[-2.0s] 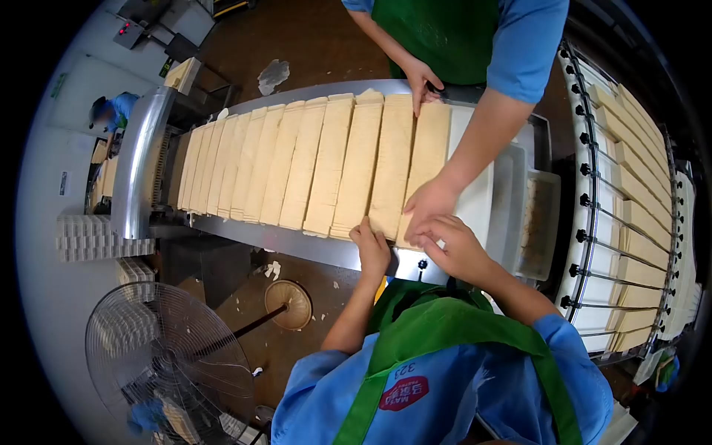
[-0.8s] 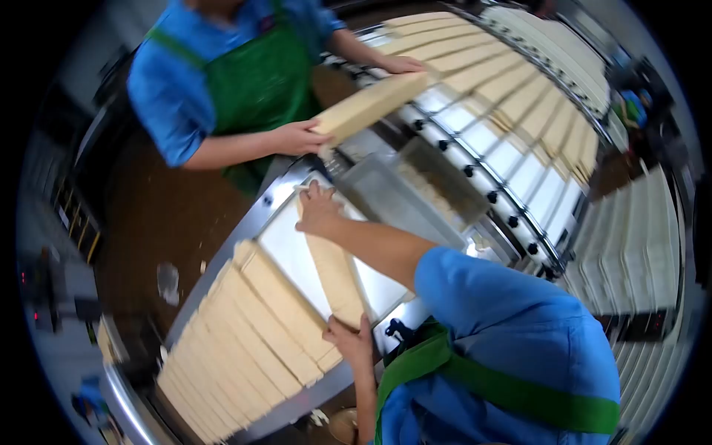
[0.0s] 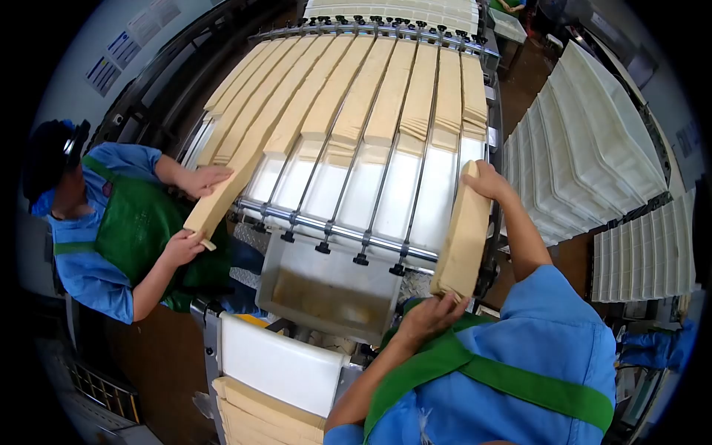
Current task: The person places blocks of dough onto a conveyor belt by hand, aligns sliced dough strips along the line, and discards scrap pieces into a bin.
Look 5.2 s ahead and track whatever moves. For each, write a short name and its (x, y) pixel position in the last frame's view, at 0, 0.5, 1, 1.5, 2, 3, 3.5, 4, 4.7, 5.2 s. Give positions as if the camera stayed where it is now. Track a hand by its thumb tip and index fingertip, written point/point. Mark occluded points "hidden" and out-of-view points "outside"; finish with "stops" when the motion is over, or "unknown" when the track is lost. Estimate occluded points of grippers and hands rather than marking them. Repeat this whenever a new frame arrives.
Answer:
long sliced dough block: (464, 234) (474, 182) (470, 144) stops
long sliced dough block: (273, 407) (273, 407) (273, 407) (273, 407) (275, 386) (408, 248) (437, 196) (439, 179) (435, 155) (435, 155)
long sliced dough block: (264, 443) (264, 443) (264, 443) (264, 443) (264, 443) (264, 443) (264, 443) (264, 443) (264, 443) (262, 405)
left hand: (442, 307)/(464, 297) (464, 268)/(474, 254) (452, 248)/(458, 236) (316, 395)/(301, 410) (322, 410)/(305, 425) (399, 312)/(367, 287) (436, 259)/(422, 230) (426, 242)/(425, 212) (321, 418)/(310, 434) (313, 411)/(300, 427)
right hand: (463, 175)/(475, 164) (467, 130)/(474, 129) (427, 151)/(430, 132) (288, 341)/(270, 328) (229, 393)/(216, 378) (422, 174)/(439, 163) (435, 134)/(444, 129) (426, 141)/(441, 123) (283, 316)/(265, 303) (233, 401)/(218, 388)

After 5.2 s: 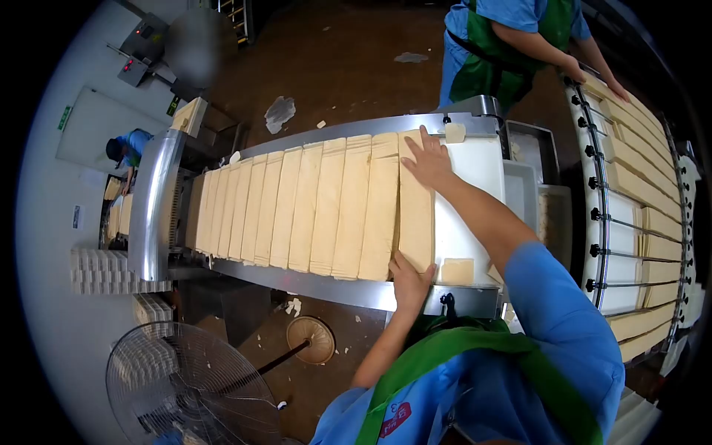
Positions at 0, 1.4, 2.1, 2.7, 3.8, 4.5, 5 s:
long sliced dough block: (416, 200) (611, 303) (623, 302) (640, 299) stops
long sliced dough block: (352, 207) (352, 207) (352, 207) (352, 207) (404, 203) (597, 204) (618, 201)
left hand: (431, 267)/(395, 252) (602, 328)/(617, 300) (612, 310)/(626, 298) (486, 273)/(477, 256) (398, 266)/(368, 242) (570, 220)/(578, 185) (598, 204)/(604, 182)
right hand: (404, 160)/(411, 138) (642, 290)/(639, 296) (645, 293)/(652, 300) (574, 262)/(576, 247) (408, 160)/(430, 140) (626, 198)/(632, 213) (644, 206)/(642, 213)

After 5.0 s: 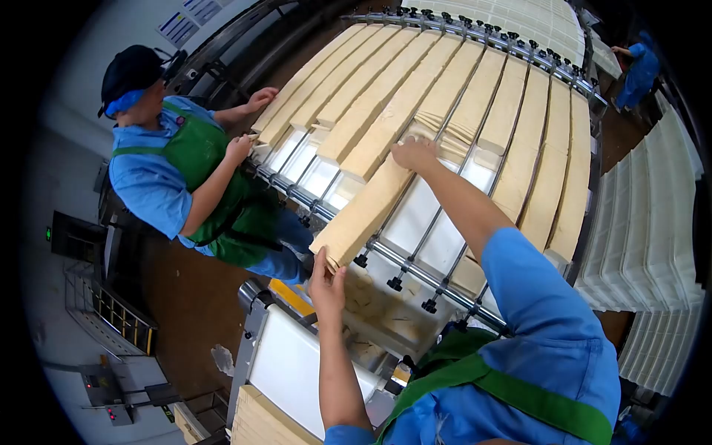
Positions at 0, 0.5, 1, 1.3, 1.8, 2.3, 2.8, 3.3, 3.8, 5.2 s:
long sliced dough block: (365, 208) (388, 180) (407, 152) stops
long sliced dough block: (278, 417) (278, 417) (278, 417) (278, 417) (279, 415) (286, 411) (311, 362) (430, 264) (456, 220) (480, 171)
left hand: (341, 268)/(321, 248) (366, 236)/(352, 215) (330, 318)/(308, 310) (314, 410)/(299, 414) (315, 433)/(300, 444) (320, 432)/(300, 438) (324, 406)/(298, 403) (407, 337)/(383, 313) (438, 288)/(423, 261) (323, 415)/(308, 419)
right hand: (396, 145)/(410, 142) (390, 147)/(398, 129) (352, 218)/(350, 197) (324, 265)/(316, 256) (272, 395)/(263, 378) (251, 404)/(241, 386) (292, 340)/(304, 309) (459, 193)/(474, 188) (478, 153)/(489, 151) (353, 355)/(351, 353)

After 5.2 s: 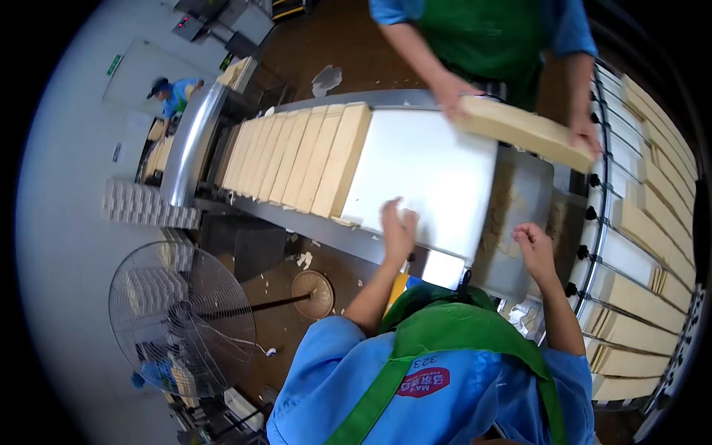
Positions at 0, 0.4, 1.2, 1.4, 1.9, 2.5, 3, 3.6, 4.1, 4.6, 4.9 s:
long sliced dough block: (343, 159) (337, 157) (343, 150) (386, 146) (543, 195) (641, 268) (650, 277) (658, 287) stops
small dough scrap: hidden hidden hidden hidden hidden hidden hidden (614, 257) (545, 251) (473, 244) (483, 253)
left hand: (411, 213)/(398, 198) (342, 206)/(319, 200) (355, 206)/(331, 193) (373, 205)/(355, 181) (466, 205)/(469, 172) (599, 254)/(621, 229) (606, 260)/(627, 242) (609, 268)/(619, 252) (506, 273)/(516, 268) (492, 266)/(498, 263) (499, 272)/(502, 270)
right hand: (519, 233)/(516, 229) (429, 185)/(430, 183) (352, 121)/(367, 108) (405, 119)/(433, 111) (569, 186)/(595, 204) (660, 268)/(655, 277) (664, 277)/(665, 284) (599, 268)/(614, 257) (573, 264)/(585, 248) stops

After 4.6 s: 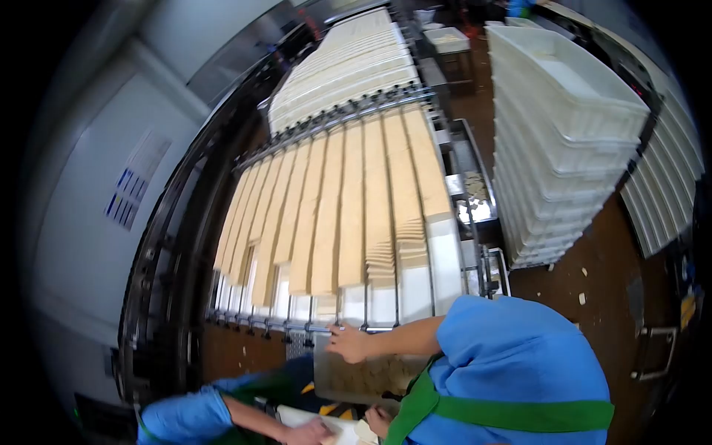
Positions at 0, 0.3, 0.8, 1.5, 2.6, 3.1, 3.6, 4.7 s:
left hand: (381, 409)/(378, 405) (379, 409)/(377, 407) (381, 408)/(378, 406) (381, 411)/(377, 403) (380, 411)/(376, 406) (383, 411)/(381, 407) (385, 412)/(384, 410) outside
right hand: (348, 355)/(329, 348) (346, 356)/(329, 348) (345, 356)/(327, 349) (344, 356)/(326, 350) (347, 356)/(329, 349) (347, 358)/(328, 352) (345, 358)/(326, 353) (340, 383)/(323, 378)

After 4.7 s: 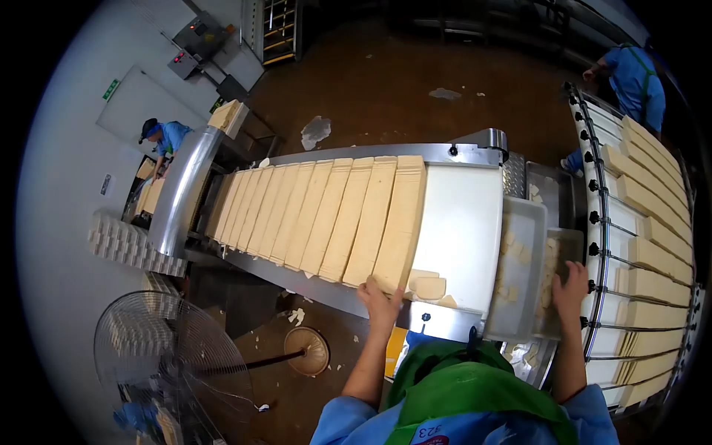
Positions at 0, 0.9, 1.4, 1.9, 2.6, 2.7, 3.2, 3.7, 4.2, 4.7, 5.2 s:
long sliced dough block: (400, 225) (401, 216) (483, 237) (617, 393) (623, 398) (632, 389) stops
long sliced dough block: (370, 220) (370, 220) (370, 220) (370, 220) (370, 220) (370, 220) (370, 220) (422, 225) (472, 232) (603, 220) (636, 210)
small dough scrap: hidden hidden hidden hidden (588, 372) (587, 335) hidden hidden hidden hidden hidden
left hand: (399, 289)/(368, 276) (411, 293)/(384, 269) (442, 284)/(426, 254) (546, 391)/(575, 381) (580, 372)/(599, 363) (576, 344)/(594, 323) (419, 295)/(388, 281) (423, 294)/(394, 275) (440, 295)/(422, 263) (544, 242)/(541, 205) (596, 199)/(603, 176)
right hand: (558, 279)/(570, 263) (400, 176)/(415, 163) (490, 200)/(520, 195) (622, 385)/(618, 395) (626, 378)/(633, 386) (626, 359)/(636, 362) (515, 249)/(529, 229) (416, 177)/(428, 158) (473, 187)/(496, 177) (618, 206)/(630, 218) (646, 218)/(647, 226)

